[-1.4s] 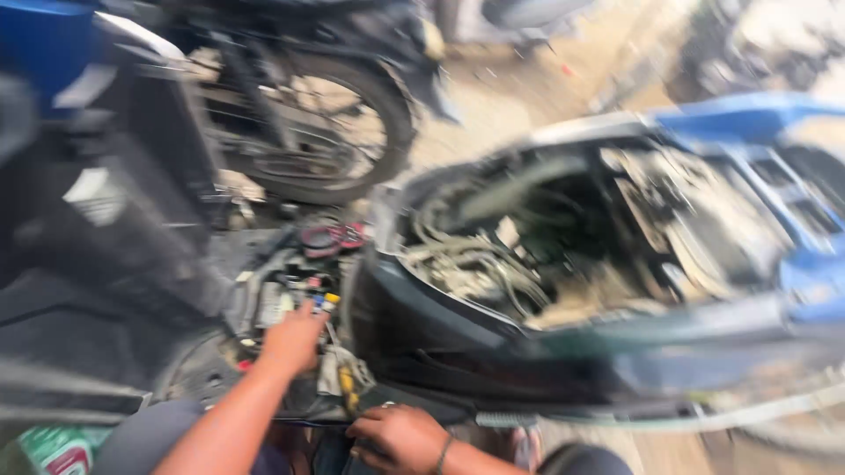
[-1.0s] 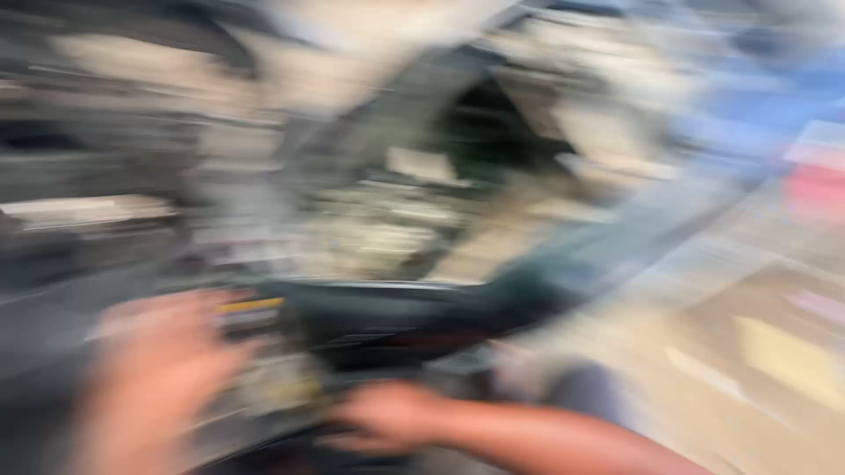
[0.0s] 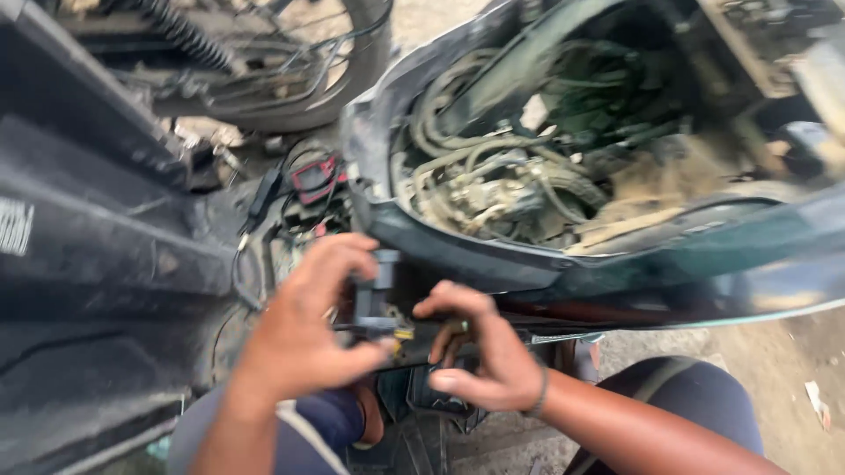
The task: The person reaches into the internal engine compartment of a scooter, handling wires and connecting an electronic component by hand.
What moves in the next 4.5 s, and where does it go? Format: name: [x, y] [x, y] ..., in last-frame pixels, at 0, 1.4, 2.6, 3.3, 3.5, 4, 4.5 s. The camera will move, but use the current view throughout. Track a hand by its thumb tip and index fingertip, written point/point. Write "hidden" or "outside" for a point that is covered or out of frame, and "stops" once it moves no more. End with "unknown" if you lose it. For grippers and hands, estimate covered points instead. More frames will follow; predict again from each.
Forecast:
black plastic fuel filter canister: [374, 298] hidden [557, 6] [550, 33] [552, 38] [553, 54] [558, 72]
left hand: [385, 340]/[367, 270] [500, 203]/[467, 141] [539, 183]/[477, 79] [539, 192]/[481, 91] [541, 193]/[483, 94] [545, 195]/[487, 99] [549, 196]/[490, 105]
right hand: [439, 385]/[442, 296] [569, 269]/[560, 197] [549, 119]/[550, 119] [558, 164]/[570, 140] [561, 162]/[568, 145] [555, 156]/[568, 142] [555, 165]/[556, 167]

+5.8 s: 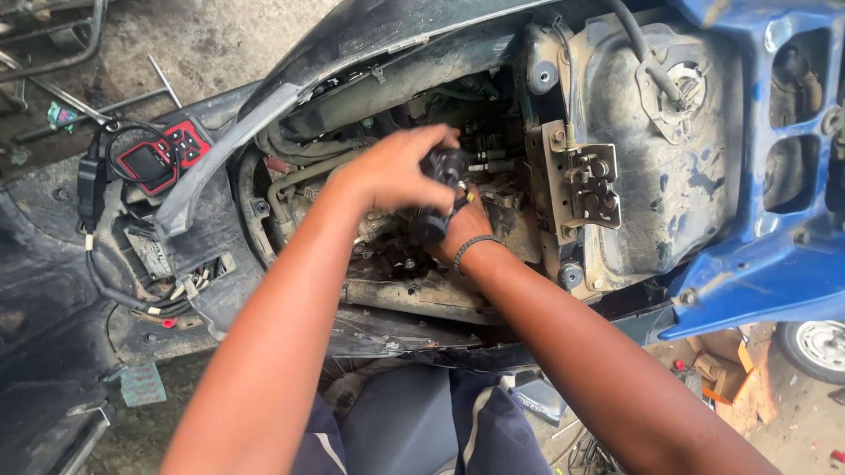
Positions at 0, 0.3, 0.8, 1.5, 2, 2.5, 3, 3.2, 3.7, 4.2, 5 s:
black plastic fuel filter canister: [440, 185] [412, 164] [578, 303] [561, 308] [552, 313] [553, 312] [551, 307] [549, 308] [551, 306] [565, 293] [555, 286]
left hand: [443, 205]/[451, 144] [424, 199]/[425, 123] [499, 244]/[497, 202] [454, 161]/[457, 122] [474, 175]/[464, 108] [471, 169]/[462, 137] [460, 179]/[475, 152] [475, 184]/[480, 146] [472, 185]/[481, 138] [496, 184]/[498, 147] outside
right hand: [428, 233]/[438, 199] [443, 247]/[444, 184] [537, 339]/[602, 260] [544, 330]/[584, 305] [536, 340]/[576, 313] [532, 338]/[577, 315] [533, 336]/[574, 310] [531, 337]/[573, 310] [529, 330]/[575, 309] [552, 323]/[588, 296] [540, 323]/[571, 281]

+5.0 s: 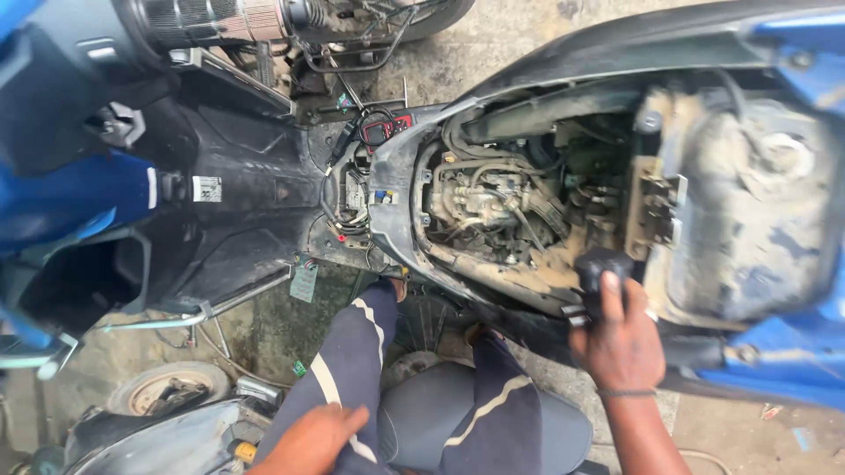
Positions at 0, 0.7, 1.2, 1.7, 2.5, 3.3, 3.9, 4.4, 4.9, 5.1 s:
black plastic fuel filter canister: [599, 281] [603, 291] [535, 273] [496, 277] [500, 272] [508, 267] [506, 269] [500, 280] [484, 277] [473, 268]
left hand: [339, 441]/[359, 418] outside [344, 309]/[349, 298] [447, 208]/[470, 174] [464, 215]/[483, 182] [485, 166]/[485, 163] [489, 176]/[490, 169] [458, 181]/[481, 178] [462, 192]/[493, 178] [453, 194]/[486, 170]
right hand: [584, 322]/[610, 271] [585, 322]/[618, 282] [522, 315]/[552, 273] [481, 313]/[504, 273] [480, 311]/[506, 273] [489, 306]/[512, 272] [486, 305]/[514, 271] [478, 315]/[511, 279] [462, 314]/[495, 280] [451, 301]/[488, 279]

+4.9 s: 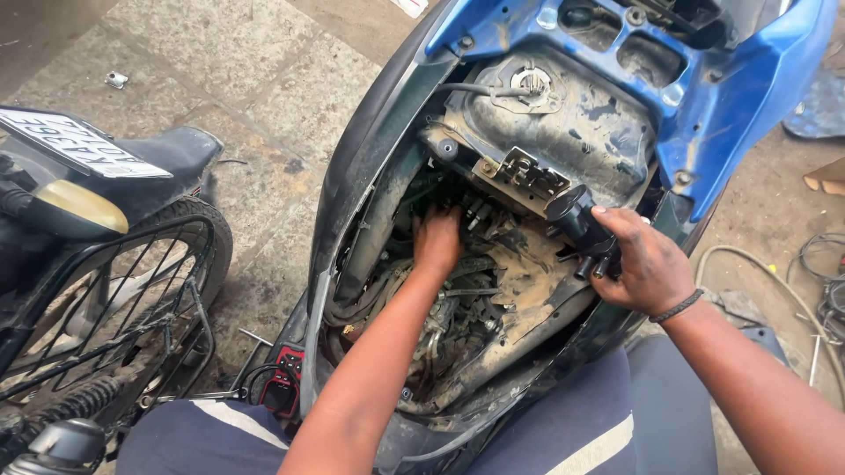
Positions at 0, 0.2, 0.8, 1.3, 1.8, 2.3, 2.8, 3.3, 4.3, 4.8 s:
black plastic fuel filter canister: [582, 227] [573, 228] [451, 241] [442, 233] [434, 253] [429, 258] [439, 275] [437, 244] [467, 233] [459, 242]
left hand: [452, 240]/[459, 210] [449, 248]/[450, 210] [438, 247]/[429, 208] [439, 226]/[430, 197] [419, 224]/[434, 221] [432, 227]/[451, 229] [439, 241]/[446, 240] [451, 231]/[429, 201] [463, 216]/[465, 204] [475, 205]/[478, 192]
right hand: [596, 270]/[601, 212] [586, 267]/[598, 215] [473, 243]/[469, 245] [473, 240]/[473, 232] [477, 210]/[471, 212] [474, 211]/[465, 214] [460, 221]/[457, 225] [473, 230]/[453, 237] [456, 250]/[483, 228] [461, 246]/[473, 238]

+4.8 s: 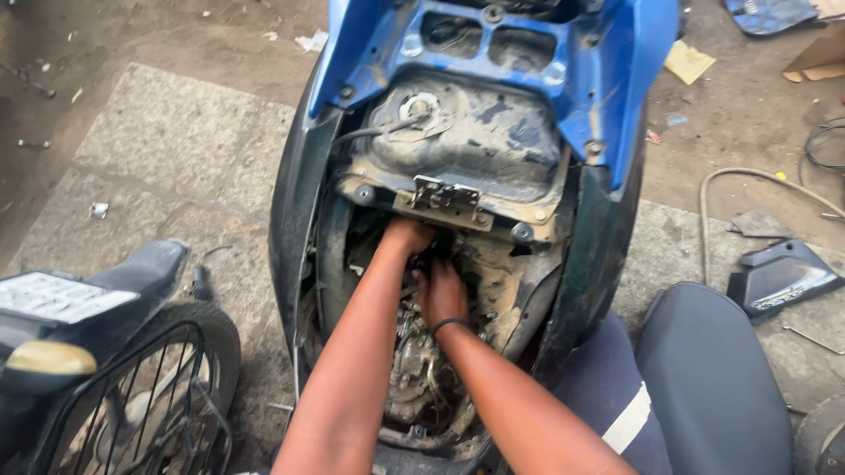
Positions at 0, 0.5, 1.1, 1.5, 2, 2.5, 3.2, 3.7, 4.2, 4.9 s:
black plastic fuel filter canister: [422, 264] [421, 261] [420, 258] [407, 264] [406, 266] hidden hidden hidden hidden hidden
left hand: [430, 221]/[430, 206] [415, 238]/[415, 228] [428, 223]/[426, 217] [426, 230]/[431, 234] [428, 224]/[432, 226] [431, 224]/[438, 227] [426, 224]/[436, 230] [433, 219]/[439, 220] [428, 225]/[438, 230] [430, 222]/[437, 233]
right hand: [419, 272]/[429, 259] [411, 280]/[421, 267] [422, 288]/[429, 267] [422, 254]/[420, 253] [428, 236]/[417, 249] [429, 234]/[421, 248] [430, 233]/[423, 240] [429, 245]/[434, 247] [433, 234]/[428, 242] [429, 234]/[424, 242]

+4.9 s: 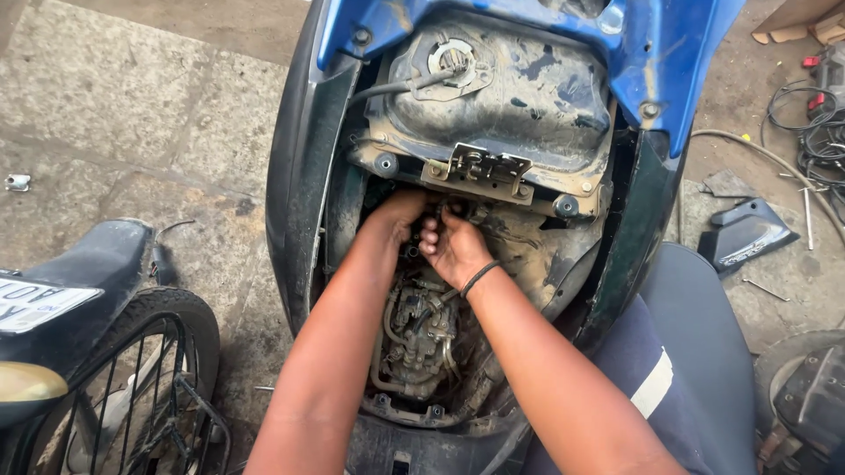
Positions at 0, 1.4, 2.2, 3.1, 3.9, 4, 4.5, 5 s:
left hand: [442, 195]/[450, 206] [443, 180]/[445, 173] [436, 174]/[430, 162] [445, 169]/[440, 155] [444, 170]/[439, 157] [442, 172]/[437, 159] [440, 182]/[433, 167] [438, 180]/[431, 171]
right hand: [445, 211]/[441, 220] [434, 216]/[439, 218] [437, 219]/[440, 216] [454, 227]/[452, 242] [418, 286]/[452, 245] [410, 274]/[443, 240] [444, 245]/[449, 242] [463, 244]/[448, 238]

